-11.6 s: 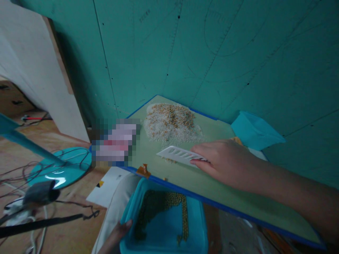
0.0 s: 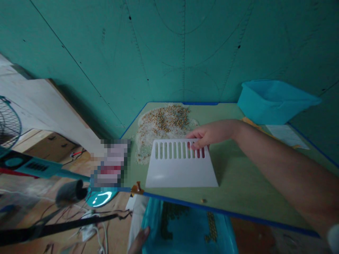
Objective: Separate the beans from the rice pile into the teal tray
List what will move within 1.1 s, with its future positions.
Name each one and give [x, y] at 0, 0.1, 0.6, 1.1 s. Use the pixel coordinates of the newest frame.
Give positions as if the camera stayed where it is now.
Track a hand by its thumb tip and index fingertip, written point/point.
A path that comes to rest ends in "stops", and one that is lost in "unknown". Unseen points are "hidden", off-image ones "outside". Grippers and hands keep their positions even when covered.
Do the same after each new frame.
white slotted plastic scraper: [181, 164] [180, 174] [175, 154] [162, 156]
teal tray with beans: [188, 229] [190, 230] [209, 235] [198, 230]
left hand: [152, 227]/[141, 231] [154, 225]/[145, 230] [165, 228]/[165, 226] [158, 225]/[157, 225]
right hand: [190, 152]/[187, 153] [193, 163]/[189, 160] [186, 144]/[185, 145] [171, 147]/[170, 149]

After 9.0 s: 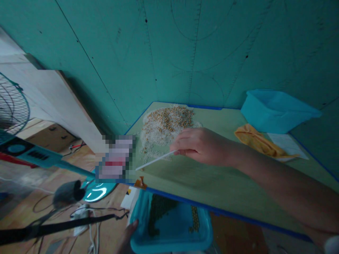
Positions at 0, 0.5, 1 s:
white slotted plastic scraper: [162, 158] [182, 164] [188, 175]
right hand: [176, 154]/[172, 155] [198, 154]/[198, 159] [208, 167]/[210, 172]

